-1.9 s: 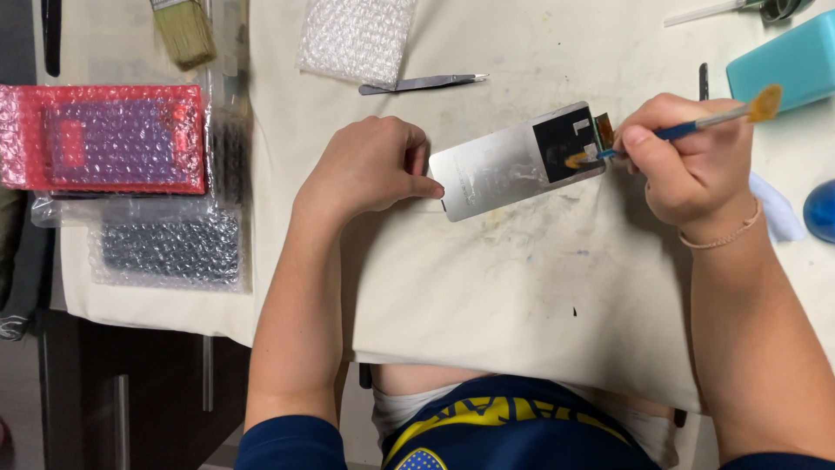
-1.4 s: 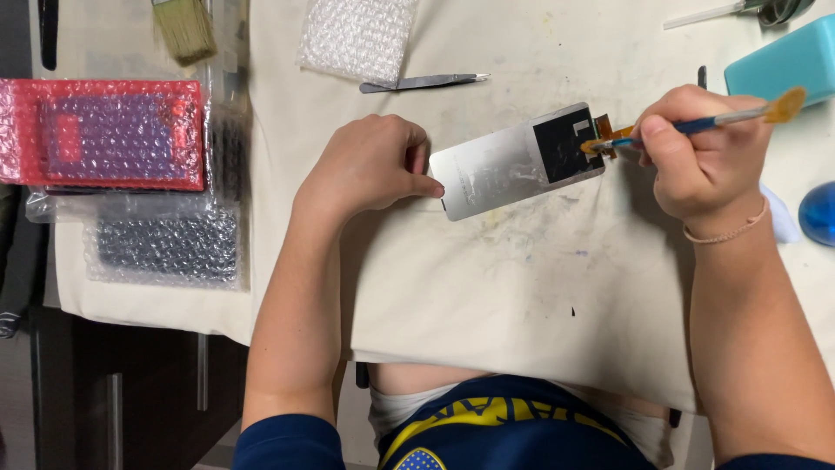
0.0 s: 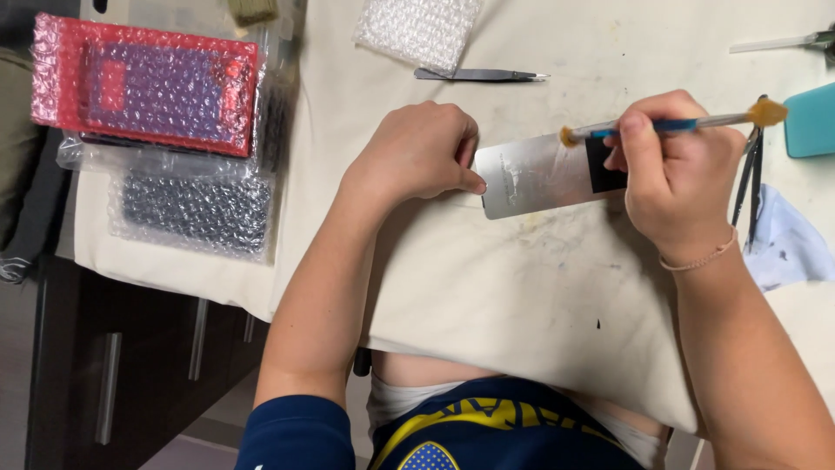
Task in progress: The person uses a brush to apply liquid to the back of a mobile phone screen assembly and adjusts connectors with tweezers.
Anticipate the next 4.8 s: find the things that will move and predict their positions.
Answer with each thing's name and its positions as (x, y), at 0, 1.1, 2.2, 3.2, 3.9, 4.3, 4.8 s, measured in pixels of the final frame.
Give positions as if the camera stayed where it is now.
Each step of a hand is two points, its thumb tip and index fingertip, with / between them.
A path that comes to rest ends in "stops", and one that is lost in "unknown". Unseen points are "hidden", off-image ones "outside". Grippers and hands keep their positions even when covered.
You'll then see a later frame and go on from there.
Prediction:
double-ended brush with blue handle: (673, 125) (585, 141) (578, 137) (563, 135) (576, 165) (596, 139) (636, 115)
right hand: (632, 116)/(614, 142) (548, 136)/(544, 157) (547, 126)/(539, 157) (534, 122)/(526, 152) (540, 158)/(536, 184) (561, 132)/(548, 157) (598, 108)/(584, 131)

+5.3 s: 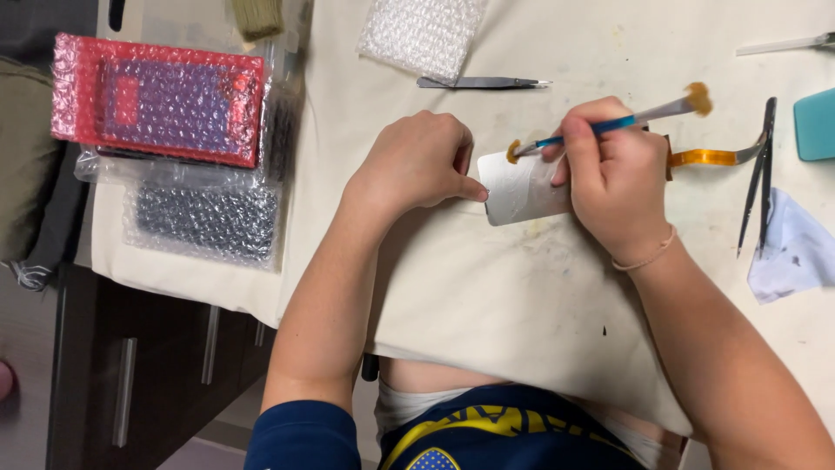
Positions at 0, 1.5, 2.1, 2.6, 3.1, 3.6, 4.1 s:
double-ended brush with blue handle: (608, 125) (610, 156) (593, 176) (644, 171) (703, 183) (712, 181) (689, 176)
right hand: (587, 113)/(573, 134) (572, 144)/(566, 175) (556, 165)/(547, 190) (607, 162)/(593, 181) (662, 166)/(638, 186) (682, 164)/(664, 188) (654, 161)/(631, 178)

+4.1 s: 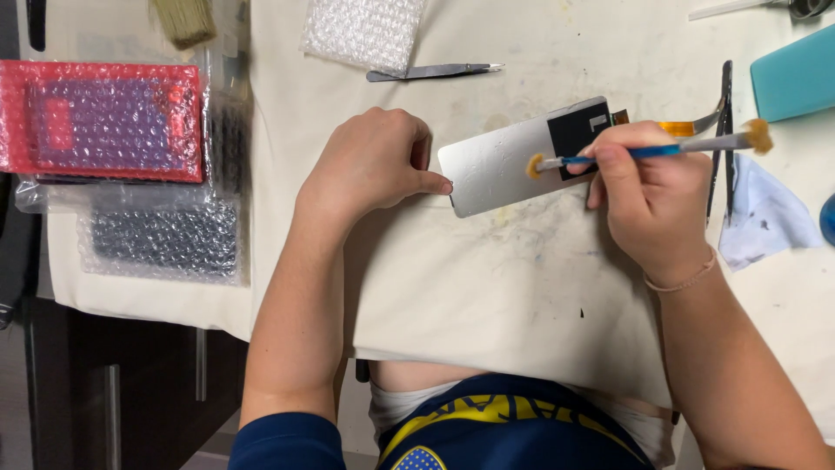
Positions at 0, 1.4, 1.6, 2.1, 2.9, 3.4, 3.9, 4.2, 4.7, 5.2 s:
double-ended brush with blue handle: (648, 151) (543, 180) (529, 215) (540, 188) (570, 183) (666, 186) (658, 195) (677, 212) (645, 188) (688, 215)
left hand: (444, 193)/(411, 180) (424, 187)/(417, 181) (420, 180)/(418, 177) stops
right hand: (613, 139)/(593, 159) (517, 170)/(499, 177) (500, 196)/(482, 211) (512, 174)/(493, 186) (554, 162)/(535, 158) (651, 157)/(622, 155) (648, 173)/(626, 149) (661, 193)/(632, 180) (641, 184)/(612, 170) (660, 206)/(630, 190)

